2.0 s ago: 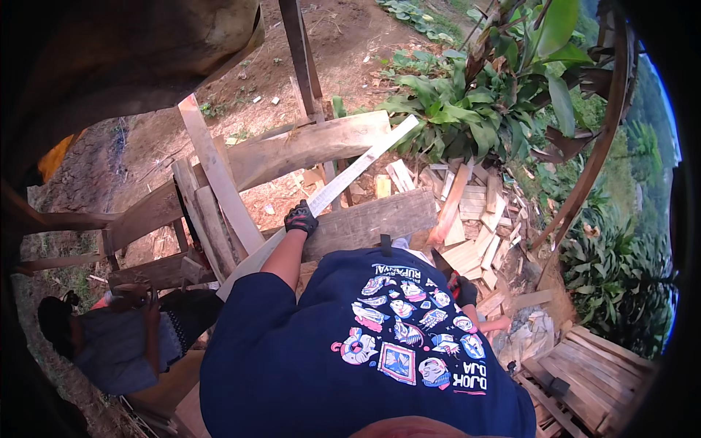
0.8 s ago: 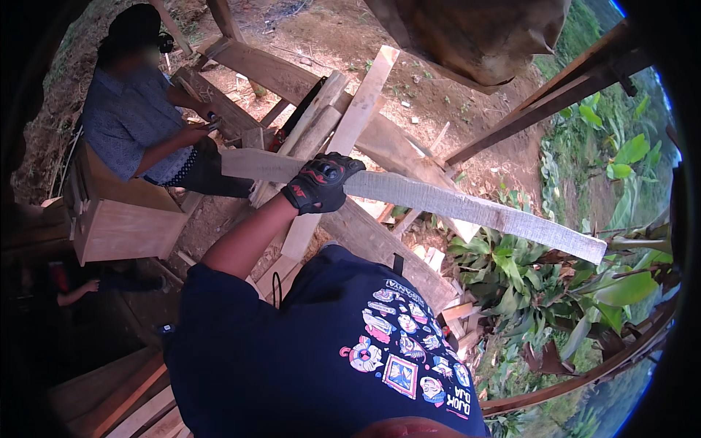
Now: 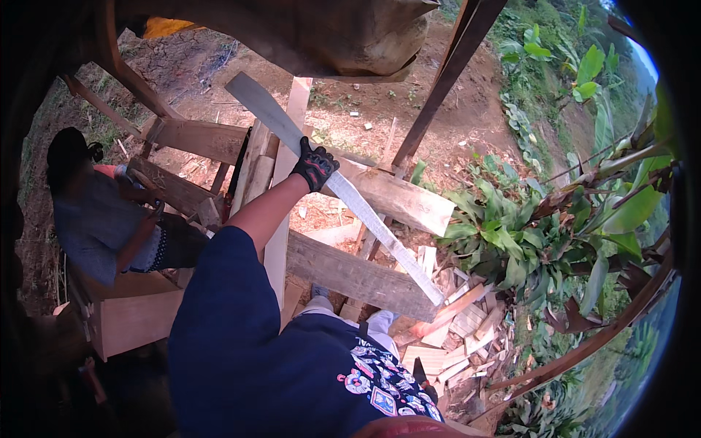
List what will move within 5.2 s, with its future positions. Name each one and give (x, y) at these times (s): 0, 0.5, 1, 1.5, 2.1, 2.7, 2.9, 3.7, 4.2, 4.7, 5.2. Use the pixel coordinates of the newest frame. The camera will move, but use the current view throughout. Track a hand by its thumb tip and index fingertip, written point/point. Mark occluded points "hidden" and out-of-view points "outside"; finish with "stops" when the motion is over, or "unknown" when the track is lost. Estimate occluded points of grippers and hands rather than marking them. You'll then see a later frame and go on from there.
long narrow pale wooden slat: (337, 184) (369, 205) (375, 206) (378, 212) (376, 214) (353, 227) (350, 222) (343, 226) stops
hand saw with red handle: (422, 379) (432, 380) (461, 353) (448, 332) (433, 280) (373, 263) (377, 269) (386, 257) (380, 253) stops
left hand: (322, 172)/(329, 168) (358, 196)/(367, 194) (368, 193)/(375, 188) (387, 256)/(381, 236) (376, 312)/(362, 298) (336, 294)/(326, 284) (326, 289)/(318, 278) (284, 320)/(273, 314) (305, 293)/(301, 289) (304, 265)/(300, 260) (305, 262)/(298, 258)
right hand: (432, 376)/(429, 377) (435, 383)/(436, 381) (459, 370)/(466, 367) (447, 355)/(455, 351) (439, 309)/(449, 296) (387, 282)/(394, 268) (388, 289)/(395, 276) (397, 272)/(398, 258) (391, 264)/(396, 250) stops

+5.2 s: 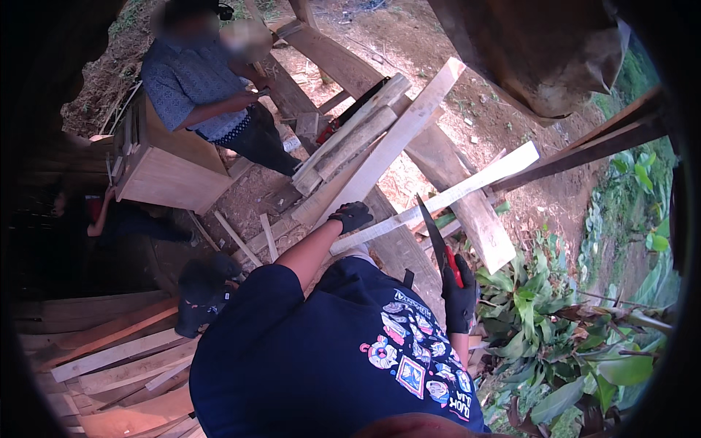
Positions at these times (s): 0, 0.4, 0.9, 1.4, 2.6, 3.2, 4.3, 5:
long narrow pale wooden slat: (416, 212) (430, 205) (427, 207) stops
hand saw with red handle: (446, 249) (446, 249) (442, 254) (429, 226) (446, 259) (443, 251) (444, 248) (450, 240)
left hand: (371, 221)/(365, 214) (388, 222)/(380, 210) (393, 201)/(377, 196) stops
right hand: (446, 269)/(456, 259) (448, 274)/(459, 262) (443, 281)/(456, 266) (434, 250)/(442, 236) (451, 284)/(459, 269) (449, 277)/(457, 259) (450, 272)/(458, 258) (457, 262)/(465, 248)

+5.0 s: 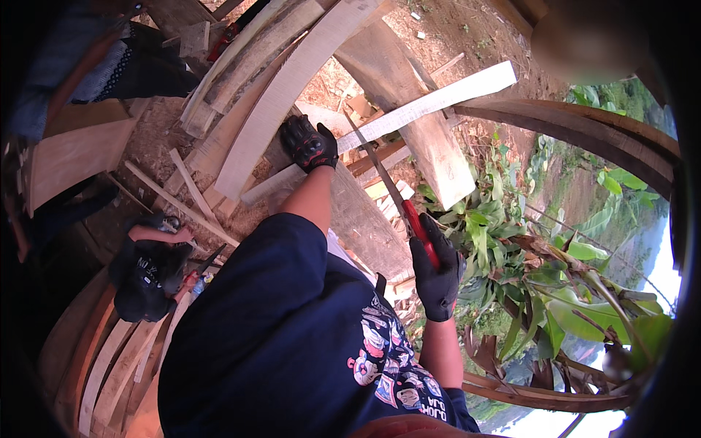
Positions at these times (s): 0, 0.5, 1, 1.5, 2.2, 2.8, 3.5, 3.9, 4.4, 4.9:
hand saw with red handle: (405, 203) (366, 154) (367, 162) (392, 199) (362, 165) (370, 165) (356, 146) (363, 161) (391, 213) (346, 129)
right hand: (416, 237)/(427, 215) (376, 183)/(386, 165) (376, 193)/(385, 174) (399, 233)/(408, 212) (369, 195)/(376, 175) (377, 196)/(386, 177) (364, 177)/(373, 157) (371, 194)/(380, 173) (394, 248)/(405, 226) (352, 157)/(359, 139)

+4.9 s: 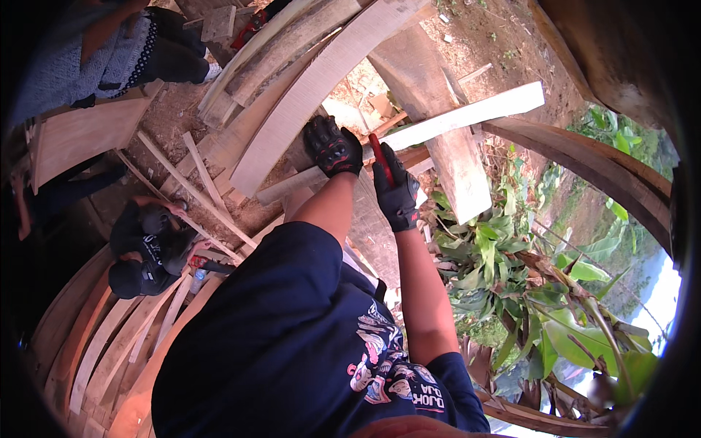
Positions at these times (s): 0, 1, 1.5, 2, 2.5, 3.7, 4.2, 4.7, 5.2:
hand saw with red handle: (372, 137) (376, 141) (401, 220) (404, 215) (374, 135) (379, 160) (409, 240) (372, 132) (415, 258)
right hand: (376, 167)/(385, 148) (383, 172)/(391, 154) (403, 253)/(414, 233) (410, 249)/(419, 227) (382, 166)/(389, 149) (386, 195)/(395, 176) (414, 277)/(422, 255) (379, 160)/(386, 142) (419, 291)/(428, 270)

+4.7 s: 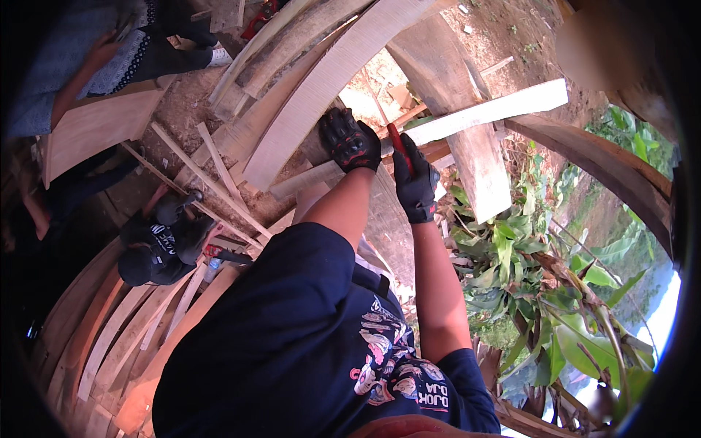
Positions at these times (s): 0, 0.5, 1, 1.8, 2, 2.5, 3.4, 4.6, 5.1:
hand saw with red handle: (391, 126) (430, 260) (392, 127) (430, 247) (422, 211) (389, 125) (426, 230) (417, 215) (410, 216)
left hand: (362, 122)/(344, 109) (358, 120)/(346, 107) (362, 122)/(347, 109) (358, 121)/(346, 108) (360, 121)/(348, 109) (360, 122)/(347, 110) (357, 120)/(346, 109) (351, 161)/(346, 140) (355, 171)/(344, 123)
right hand: (398, 156)/(406, 137) (432, 294)/(442, 273) (399, 157)/(407, 141) (433, 285)/(441, 262) (429, 250)/(437, 227) (396, 151)/(402, 136) (431, 270)/(440, 245) (409, 248)/(425, 221) (402, 243)/(416, 219)

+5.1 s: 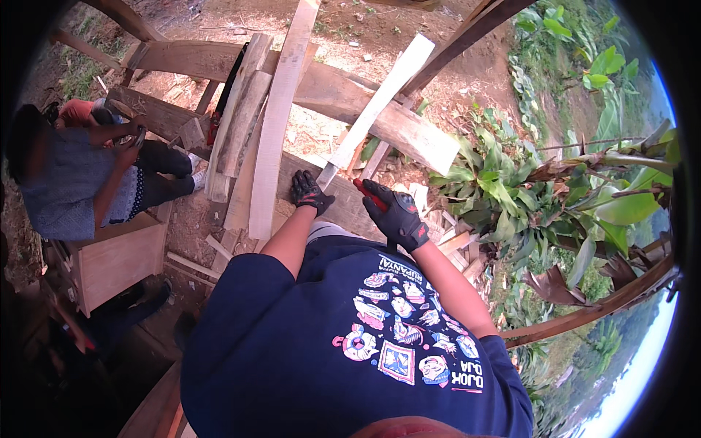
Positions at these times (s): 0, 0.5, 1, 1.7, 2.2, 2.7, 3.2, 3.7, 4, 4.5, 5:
long narrow pale wooden slat: (348, 147) (346, 153) (347, 160) (349, 160) (350, 159) (351, 158) (345, 157) stops
hand saw with red handle: (356, 182) (337, 170) (332, 166) (316, 154) (320, 157) (330, 160) (386, 196) (382, 181) (365, 183) (358, 172) (339, 169)
right hand: (363, 202)/(363, 183) (350, 185)/(344, 170) (344, 182)/(337, 165) (325, 166)/(321, 156) (333, 173)/(331, 159) (342, 173)/(337, 163) (408, 218)/(403, 201) (401, 202)/(397, 184) (386, 205)/(379, 185) (374, 193)/(368, 175) (349, 192)/(342, 166)

